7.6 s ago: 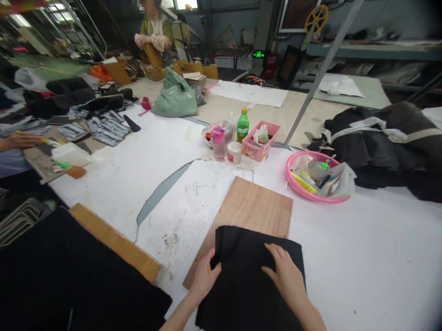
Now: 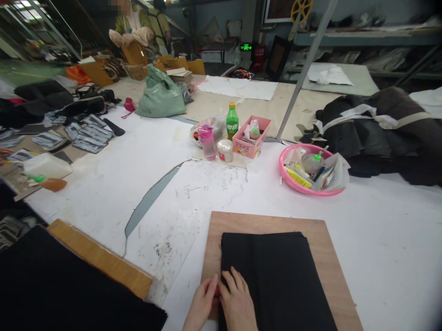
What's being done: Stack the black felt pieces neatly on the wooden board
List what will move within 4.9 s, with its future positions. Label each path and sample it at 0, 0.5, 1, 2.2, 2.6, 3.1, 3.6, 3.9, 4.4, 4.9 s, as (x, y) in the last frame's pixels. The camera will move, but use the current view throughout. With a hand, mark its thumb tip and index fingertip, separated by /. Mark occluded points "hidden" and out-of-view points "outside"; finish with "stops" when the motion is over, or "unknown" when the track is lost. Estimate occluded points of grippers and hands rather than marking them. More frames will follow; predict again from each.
stack of black felt pieces: (273, 283) (269, 281) (271, 278) (268, 285) (275, 290) (275, 290) (264, 283) (261, 283) (253, 272) (264, 267)
wooden board: (274, 276) (274, 276) (274, 276) (274, 276) (274, 276) (274, 276) (274, 276) (272, 265) (273, 262) (274, 261)
left hand: (220, 277)/(223, 287) (224, 277)/(223, 289) (237, 267)/(233, 268) (238, 260)/(235, 247) (236, 278)/(241, 257) (238, 277)/(243, 257) (225, 255)/(221, 250) (212, 255)/(206, 249) (215, 232)/(213, 228) (231, 242)/(225, 237)
right hand: (229, 285)/(220, 273) (257, 283)/(250, 275) unknown

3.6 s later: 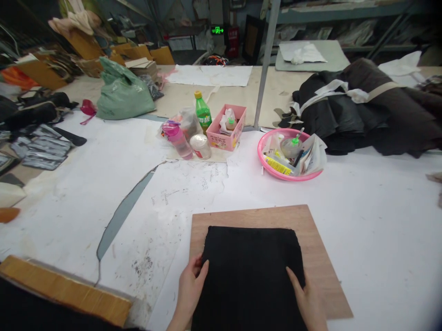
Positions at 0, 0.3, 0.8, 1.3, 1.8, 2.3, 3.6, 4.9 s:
stack of black felt pieces: (250, 280) (250, 279) (240, 270) (250, 263) (239, 275) (242, 278) (249, 276) (261, 286)
left hand: (207, 260)/(204, 254) (194, 262)/(189, 256) (196, 236)/(194, 232) (214, 244)/(208, 239) (218, 251)/(218, 243) (216, 254)/(219, 241) (217, 262)/(214, 244) (216, 288)/(222, 266)
right hand: (292, 271)/(292, 269) (291, 271)/(293, 271) (283, 274)/(287, 269) (287, 268)/(288, 263) (286, 294)/(277, 276) (287, 292)/(281, 276) (285, 278)/(284, 272) (292, 278)/(289, 267)

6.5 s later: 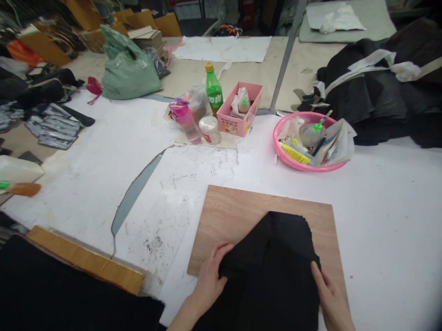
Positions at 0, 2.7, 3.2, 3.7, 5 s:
stack of black felt pieces: (269, 279) (258, 254) stops
left hand: (224, 272)/(231, 247) (221, 254)/(230, 243) (220, 254)/(230, 243) (220, 252)/(228, 246) (225, 245)/(228, 245)
right hand: (307, 266)/(303, 261) (292, 287)/(293, 269) (286, 274)/(286, 259) unknown

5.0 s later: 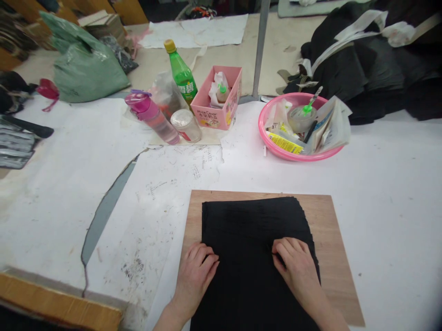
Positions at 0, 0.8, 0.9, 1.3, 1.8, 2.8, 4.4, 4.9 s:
left hand: (214, 260)/(218, 260) (247, 258)/(257, 249) (266, 261)/(274, 252) (245, 247)/(241, 248) (215, 246)/(212, 244) (217, 244)/(214, 243) (217, 246)/(213, 244) (214, 242)/(211, 244)
right hand: (278, 252)/(274, 255) (278, 253)/(273, 255) (280, 254)/(275, 257) (277, 253)/(272, 256) (277, 251)/(274, 248) (314, 268)/(315, 261) unknown

